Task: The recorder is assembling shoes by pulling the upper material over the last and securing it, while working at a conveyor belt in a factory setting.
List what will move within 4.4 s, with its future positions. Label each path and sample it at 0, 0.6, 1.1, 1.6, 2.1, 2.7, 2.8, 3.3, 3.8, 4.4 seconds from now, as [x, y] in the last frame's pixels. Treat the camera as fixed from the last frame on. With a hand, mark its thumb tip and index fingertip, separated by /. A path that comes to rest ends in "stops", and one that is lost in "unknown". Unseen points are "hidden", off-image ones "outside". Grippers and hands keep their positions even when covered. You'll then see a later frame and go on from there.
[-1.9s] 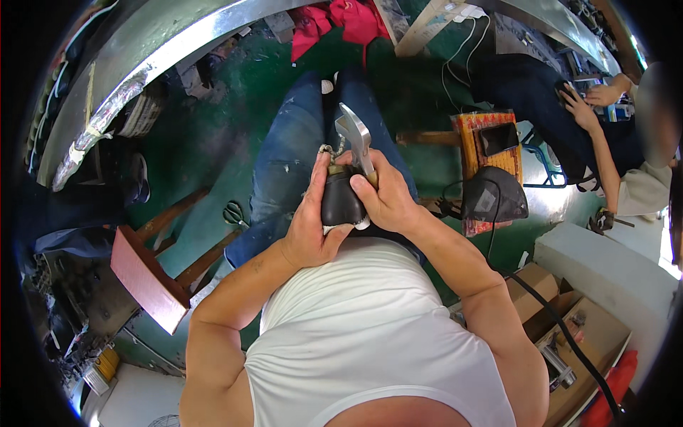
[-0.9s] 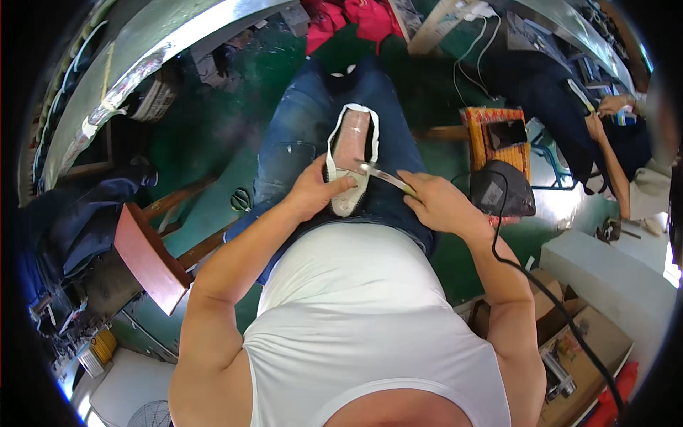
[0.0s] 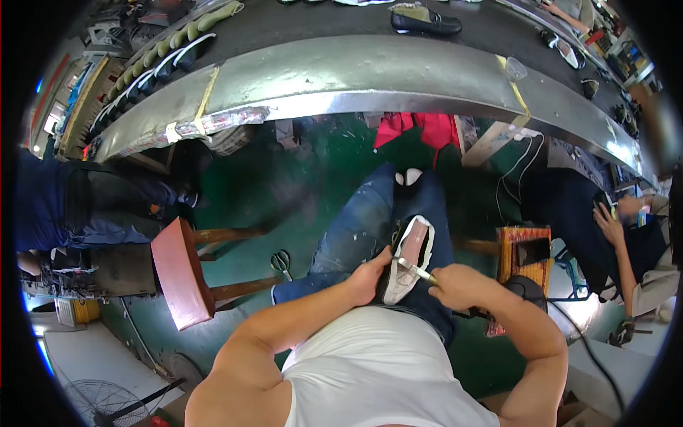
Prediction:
metal lasting pliers: [418, 271] [426, 253] [430, 211] [408, 259] [446, 266] [436, 271] [431, 268] [432, 259] [435, 252] [419, 270]
black loafer on last: [409, 258] [410, 247] [406, 243] [393, 247] [399, 224] [411, 250] [410, 250] [413, 252] [411, 255] [407, 252]
left hand: [392, 250]/[404, 250] [391, 243]/[392, 233] [401, 256]/[403, 227] [376, 260]/[370, 249] [372, 230]/[370, 192] [401, 241]/[398, 233] [401, 243]/[398, 237] [403, 246]/[399, 240] [401, 225]/[396, 221] [414, 232]/[411, 227]
right hand: [433, 291]/[441, 286] [430, 273]/[437, 262] [431, 238]/[435, 244] [409, 269]/[413, 274] [446, 268]/[434, 279] [436, 296]/[437, 296] [433, 293]/[434, 293] [439, 280]/[440, 275] [445, 274]/[453, 273] [413, 282]/[409, 288]

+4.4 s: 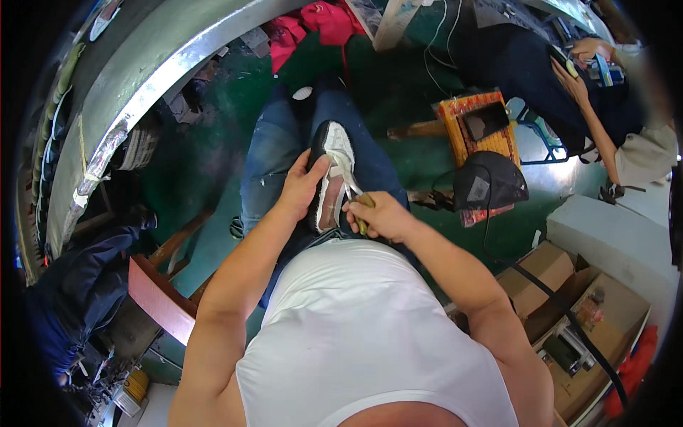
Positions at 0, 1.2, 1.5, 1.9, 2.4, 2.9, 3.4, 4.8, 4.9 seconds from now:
metal lasting pliers: [354, 190] [359, 177] [353, 203] [371, 208] [367, 201] [357, 192] [388, 177] [395, 124] [396, 116]
black loafer on last: [332, 176] [326, 179] [331, 179] [329, 178] [337, 178] [339, 176] [324, 176] outside outside
left hand: [327, 153]/[327, 146] [324, 154]/[314, 153] [331, 156]/[327, 153] [330, 156]/[327, 154] [334, 199]/[311, 161] [338, 202]/[305, 158] [319, 206]/[303, 161] outside outside
right hand: [352, 206]/[352, 214] [363, 195]/[374, 206] [370, 217]/[378, 205] [386, 224]/[393, 211] [383, 217]/[398, 214] [366, 198]/[377, 193] [390, 185]/[388, 201] [403, 121]/[398, 142] [398, 100]/[400, 124]

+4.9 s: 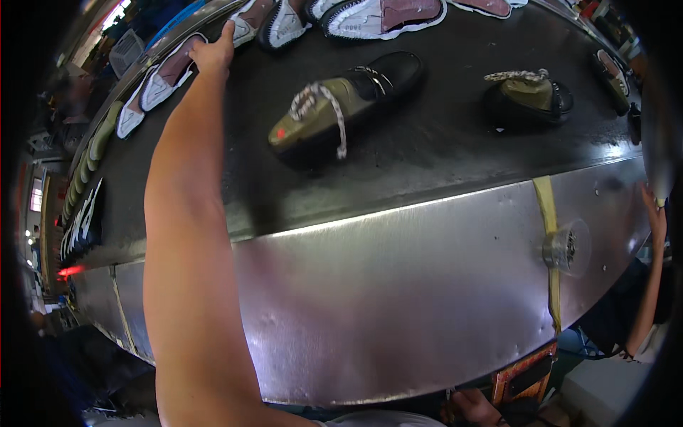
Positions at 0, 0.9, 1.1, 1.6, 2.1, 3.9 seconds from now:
metal lasting pliers: [448, 404] [420, 397] [415, 407] [425, 421] outside outside
black loafer on last: [249, 19] [174, 366] [321, 418] [371, 396] outside [381, 421]
left hand: [233, 23]/[194, 44] [201, 404]/[194, 350] outside/[296, 401] [391, 389]/[381, 367] outside outside/[363, 413]
right hand: [456, 392]/[449, 408] [428, 400]/[417, 408] [421, 411]/[411, 417] outside outside outside

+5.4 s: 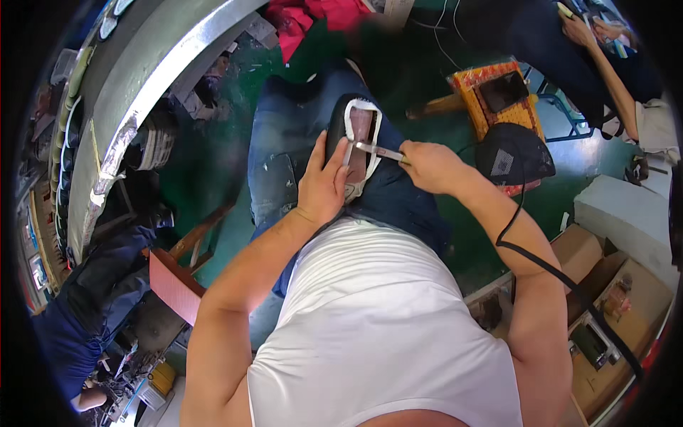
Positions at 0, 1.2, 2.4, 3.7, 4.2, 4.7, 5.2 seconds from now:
metal lasting pliers: [384, 153] [392, 151] [360, 164] [370, 165] [349, 114] [363, 145] [392, 159]
black loafer on last: [355, 147] [337, 148] [344, 159] [344, 154] [345, 159] [346, 161] [335, 155]
left hand: [341, 166]/[338, 138] [328, 200]/[303, 148] [320, 166]/[314, 180] [335, 148]/[330, 120] [342, 154]/[328, 121] [340, 189]/[320, 157] [329, 137]/[328, 135]
right hand: [404, 164]/[409, 160] [393, 168]/[396, 179] [381, 181]/[384, 169] [372, 176]/[367, 183] [357, 123]/[374, 142] [374, 159]/[392, 159] [394, 169]/[394, 182]

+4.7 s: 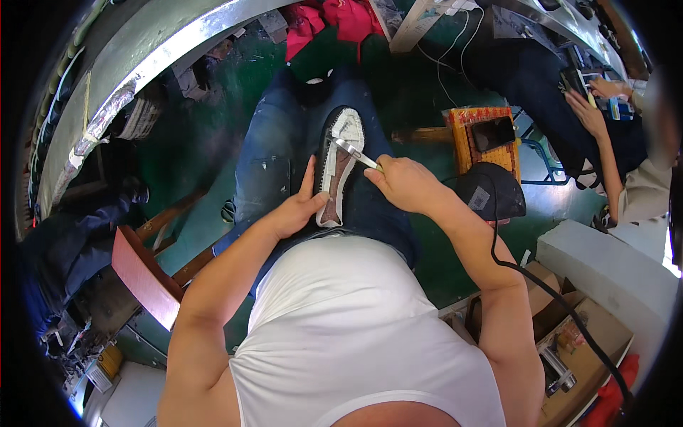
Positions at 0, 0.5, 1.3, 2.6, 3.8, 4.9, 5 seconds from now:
metal lasting pliers: [360, 156] [384, 174] [383, 171] [401, 133] [389, 168] [343, 171] [341, 168]
black loafer on last: [338, 168] [329, 159] [243, 12] outside outside hidden hidden
black loafer on last: hidden hidden hidden outside [341, 168] [309, 172] [308, 174]
left hand: [329, 194]/[312, 158] [327, 141]/[324, 138] outside unknown
right hand: [369, 171]/[384, 174] [385, 184]/[380, 196] [388, 176]/[380, 191] [408, 132]/[394, 150] [396, 172]/[380, 190] [341, 198]/[344, 193] [348, 200]/[354, 192]

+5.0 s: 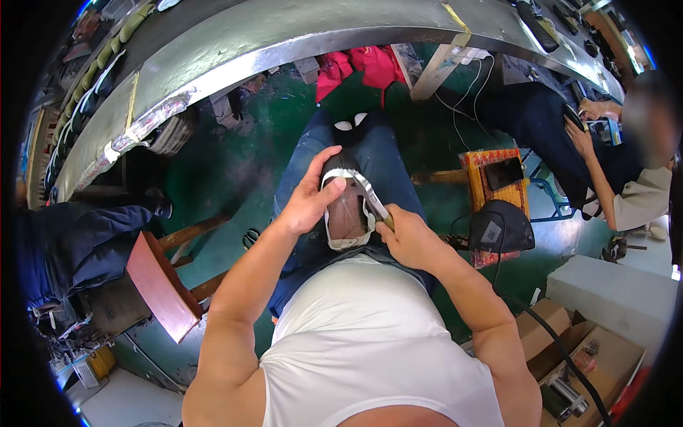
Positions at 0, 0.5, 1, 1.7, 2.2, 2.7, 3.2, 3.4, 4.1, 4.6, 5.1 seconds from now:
metal lasting pliers: [374, 200] [433, 218] [389, 189] [423, 196] [387, 222] [370, 220] [385, 201] [397, 205] [385, 184] [420, 206] [409, 214]
black loafer on last: [346, 203] [356, 215] [365, 226] [364, 199] [368, 200] [365, 197] [373, 193] [377, 192] [366, 199] [364, 188] [368, 197]
left hand: [341, 177]/[341, 148] [369, 253]/[346, 166] [372, 255]/[354, 186] [350, 177]/[351, 181] [355, 229]/[349, 190] [327, 186]/[346, 195] [348, 193]/[347, 181] [362, 205]/[365, 179] [350, 220]/[336, 199] [336, 214]/[330, 162] [358, 194]/[350, 168]
right hand: [379, 227]/[383, 222] [413, 242]/[413, 228] [373, 221]/[375, 195] [419, 219]/[413, 204] [401, 240]/[398, 221] [383, 242]/[387, 233] [396, 220]/[403, 210] [403, 230]/[411, 227] [392, 206]/[393, 213] [421, 211]/[413, 223] [410, 239]/[408, 236]

